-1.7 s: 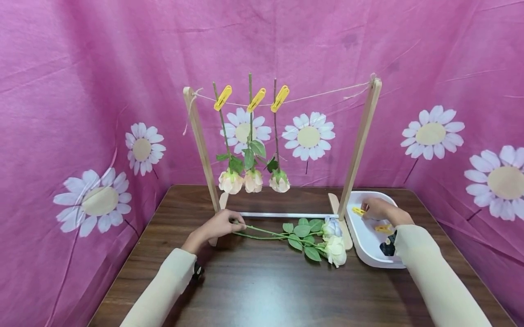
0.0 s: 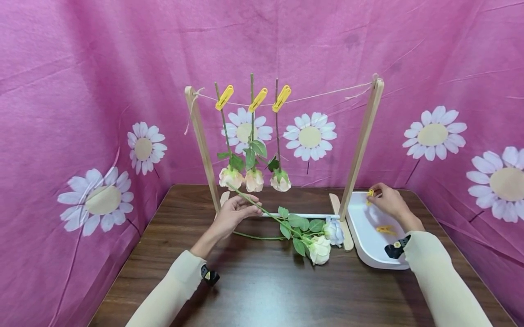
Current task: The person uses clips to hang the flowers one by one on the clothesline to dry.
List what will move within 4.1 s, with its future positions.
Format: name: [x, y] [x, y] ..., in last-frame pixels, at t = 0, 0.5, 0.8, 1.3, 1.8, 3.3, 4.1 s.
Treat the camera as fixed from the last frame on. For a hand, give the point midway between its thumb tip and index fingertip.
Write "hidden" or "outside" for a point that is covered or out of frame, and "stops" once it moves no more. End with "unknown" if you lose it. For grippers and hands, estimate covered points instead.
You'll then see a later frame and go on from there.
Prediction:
cream-white rose: [291, 228] [287, 223] [286, 219] [288, 210] [291, 199] [304, 162] [302, 158]
yellow clothespin: [370, 194] [377, 183] [376, 177] [372, 166] [371, 154] [330, 121] [314, 86]
left hand: [262, 206] [270, 204] [274, 201] [282, 188] [295, 171] [316, 126] [314, 121]
right hand: [379, 196] [385, 183] [383, 176] [377, 167] [376, 154] [340, 116] [327, 73]

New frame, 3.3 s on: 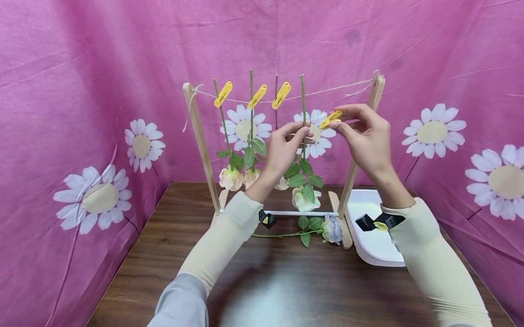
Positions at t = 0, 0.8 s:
yellow clothespin: [331, 119] [315, 83]
right hand: [340, 114] [328, 70]

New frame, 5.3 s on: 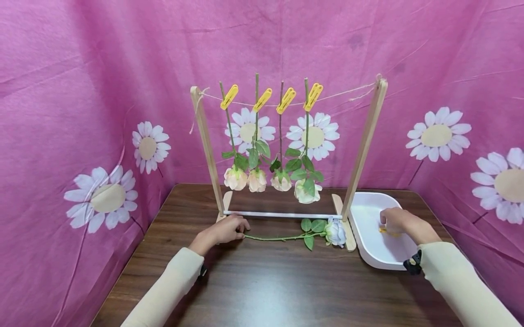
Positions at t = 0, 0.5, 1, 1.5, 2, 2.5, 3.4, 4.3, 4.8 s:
pale blue rose: [305, 235] [305, 234] [306, 232] [307, 229] [299, 222] [289, 219] [288, 204] [311, 200] [324, 181]
yellow clothespin: hidden hidden [379, 220] [374, 213] [374, 202] [372, 194] [373, 175] [377, 155] [383, 142]
left hand: [251, 235] [251, 238] [256, 235] [257, 231] [256, 212] [258, 193] [283, 185] [315, 172] [337, 157]

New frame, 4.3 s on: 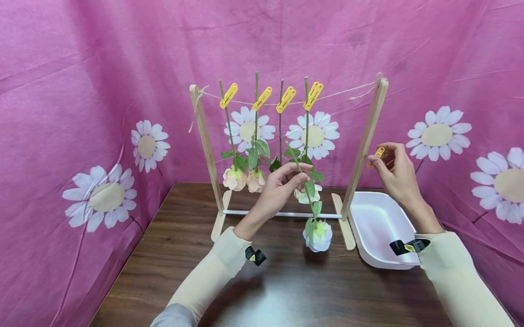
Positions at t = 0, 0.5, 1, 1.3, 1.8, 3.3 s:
pale blue rose: [310, 200] [323, 181] [341, 165] [340, 158] [338, 154] [337, 149]
yellow clothespin: [377, 154] [383, 142] [382, 134] [387, 121] [375, 112] [346, 90]
left hand: [315, 172] [337, 157] [354, 139] [357, 128] [356, 116] [356, 112]
right hand: [383, 150] [389, 138] [388, 130] [396, 117] [388, 103] [358, 73]

